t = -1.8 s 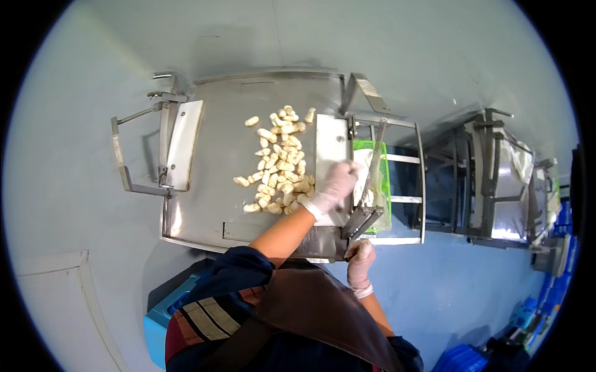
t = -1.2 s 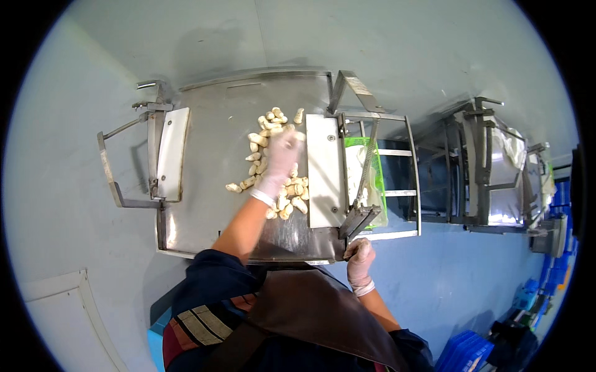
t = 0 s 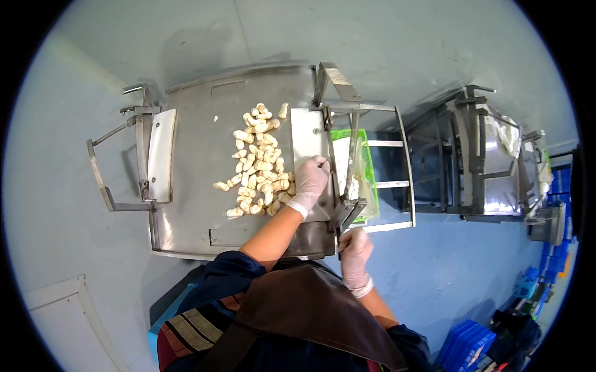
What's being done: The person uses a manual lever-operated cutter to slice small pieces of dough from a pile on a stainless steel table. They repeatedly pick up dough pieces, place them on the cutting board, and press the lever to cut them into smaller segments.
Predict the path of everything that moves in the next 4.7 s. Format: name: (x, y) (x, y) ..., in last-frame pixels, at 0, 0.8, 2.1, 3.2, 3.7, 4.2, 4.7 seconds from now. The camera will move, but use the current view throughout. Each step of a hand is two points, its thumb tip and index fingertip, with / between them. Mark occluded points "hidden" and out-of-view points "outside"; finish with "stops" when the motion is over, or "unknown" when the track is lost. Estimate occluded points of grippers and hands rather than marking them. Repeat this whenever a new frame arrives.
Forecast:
long pale dough piece: (243, 136) (243, 136) (243, 136) (243, 136) (243, 136) (243, 136) (261, 140)
left hand: (327, 162)/(326, 162) (324, 165)/(324, 166) (327, 159)/(323, 162) (327, 166)/(326, 165) (327, 167)/(327, 167) (332, 160)/(333, 157) (247, 136)/(248, 132)
right hand: (360, 228)/(345, 241) (360, 228)/(342, 244) (351, 235)/(338, 244) (358, 233)/(341, 245) (363, 227)/(344, 241) (351, 235)/(337, 243) (353, 235)/(339, 244)

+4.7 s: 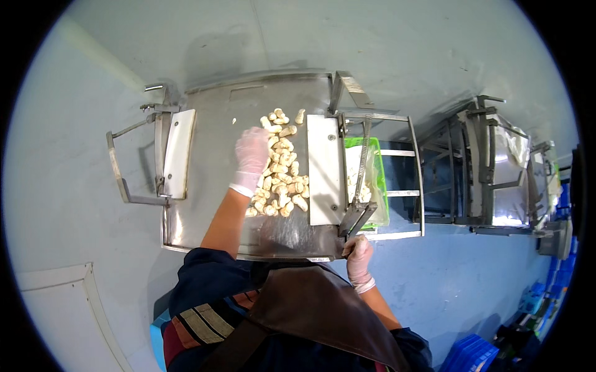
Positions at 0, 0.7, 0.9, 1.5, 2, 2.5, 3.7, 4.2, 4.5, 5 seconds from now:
long pale dough piece: (277, 143) (302, 151) (335, 171) (337, 165) (341, 170) (340, 173) (337, 175) (343, 175) hidden hidden
tapered pale dough piece: (300, 116) (300, 116) (300, 116) (300, 116) (300, 116) (300, 116) (300, 116) (300, 116) (300, 116) (339, 158)
left hand: (264, 139)/(265, 136) (294, 152)/(300, 143) (327, 166)/(337, 154) (337, 170)/(333, 164) (343, 174)/(339, 173) (339, 172)/(336, 168) (339, 177)/(339, 175) (351, 174)/(345, 174) (336, 139)/(331, 130) (342, 165)/(337, 165)
right hand: (362, 239)/(348, 248) (363, 235)/(348, 246) (360, 235)/(347, 247) (355, 232)/(344, 246) (368, 237)/(350, 250) (380, 224)/(357, 242) (375, 224)/(357, 242) (362, 237)/(348, 247) stops

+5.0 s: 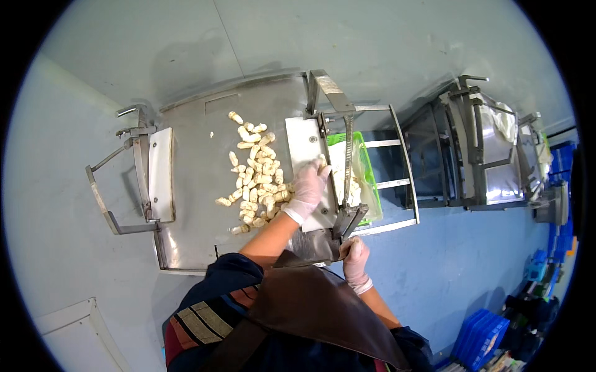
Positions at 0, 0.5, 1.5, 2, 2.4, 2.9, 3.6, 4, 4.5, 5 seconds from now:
tapered pale dough piece: (322, 161) (322, 173) (324, 176) (336, 169) hidden hidden hidden hidden hidden hidden
brown-tipped dough piece: (236, 117) (236, 117) (236, 117) (236, 117) (213, 144) (315, 173) (320, 182) (319, 181) (323, 181) hidden
left hand: (327, 167)/(322, 167) (324, 172)/(322, 168) (327, 176)/(326, 174) (336, 169)/(337, 167) (223, 141)/(222, 133) (324, 167)/(322, 162) (321, 171)/(321, 170) (323, 172)/(325, 171) (329, 171)/(327, 172) (307, 148)/(306, 145)
right hand: (358, 238)/(345, 251) (362, 230)/(347, 245) (363, 231)/(347, 248) (359, 238)/(345, 249) (359, 238)/(346, 249) (359, 238)/(344, 249) (364, 226)/(350, 242) (364, 231)/(347, 247) (359, 239)/(344, 249) (359, 237)/(345, 249)

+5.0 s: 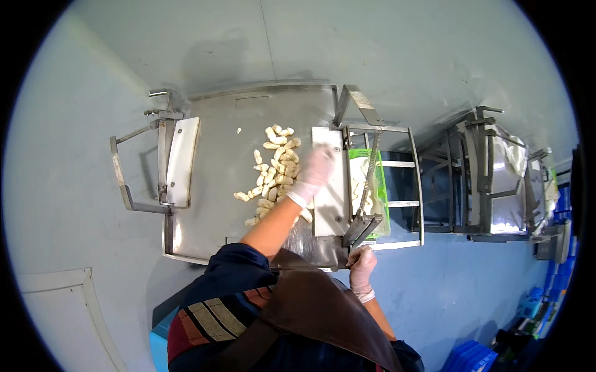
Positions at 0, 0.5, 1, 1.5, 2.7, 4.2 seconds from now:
pale dough piece: (271, 145) (317, 161) (341, 170) (341, 175) (343, 181) hidden
left hand: (329, 157)/(329, 154) (314, 156)/(313, 159) (340, 174)/(337, 170) (340, 174)/(338, 173) (339, 185)/(343, 181) (296, 153)/(294, 149)
right hand: (369, 247)/(353, 257) (370, 248)/(354, 258) (367, 246)/(352, 257) (378, 236)/(358, 251) (380, 237)/(359, 253) (368, 246)/(353, 257)

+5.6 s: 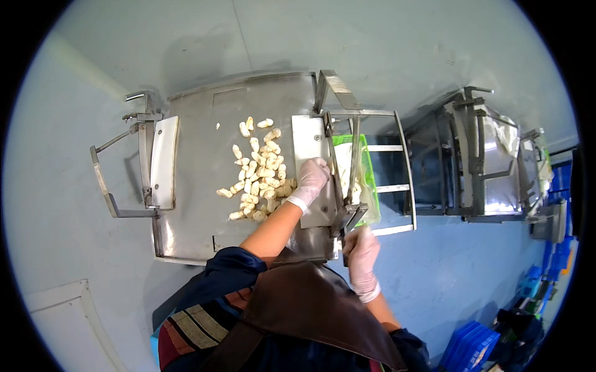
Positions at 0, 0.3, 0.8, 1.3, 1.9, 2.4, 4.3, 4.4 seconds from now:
pale dough piece: (244, 129) (244, 129) (244, 129) (236, 128) (329, 163) (328, 163) hidden hidden
left hand: (327, 166)/(327, 169) (329, 169)/(327, 171) (335, 162)/(333, 166) (237, 132)/(233, 131) (326, 163)/(324, 165) (328, 163)/(327, 166) (248, 123)/(244, 120) (249, 125)/(246, 122)
right hand: (363, 228)/(347, 242) (366, 230)/(345, 245) (353, 238)/(340, 247) (354, 237)/(339, 248) (355, 239)/(341, 248) (360, 232)/(346, 244) (356, 239)/(341, 249) (357, 240)/(342, 249)

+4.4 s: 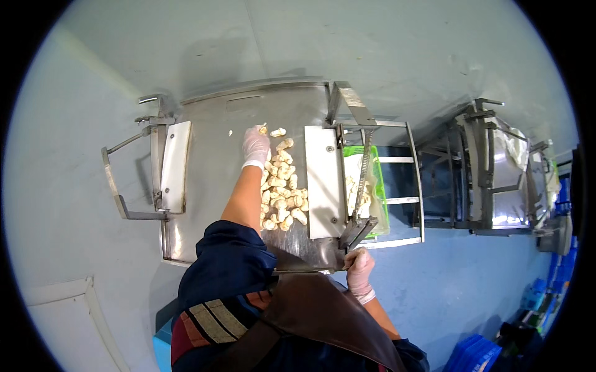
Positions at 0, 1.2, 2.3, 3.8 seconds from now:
yellowish dough piece: (263, 129) (339, 175) (351, 173) hidden
short pale dough piece: (277, 132) (277, 132) (277, 132) (335, 174)
left hand: (262, 133)/(259, 130) (335, 175)/(336, 174) (349, 171)/(349, 172) (335, 174)/(333, 172)
right hand: (364, 251)/(349, 260) (373, 238)/(353, 253) (360, 252)/(346, 258) (372, 234)/(354, 250)

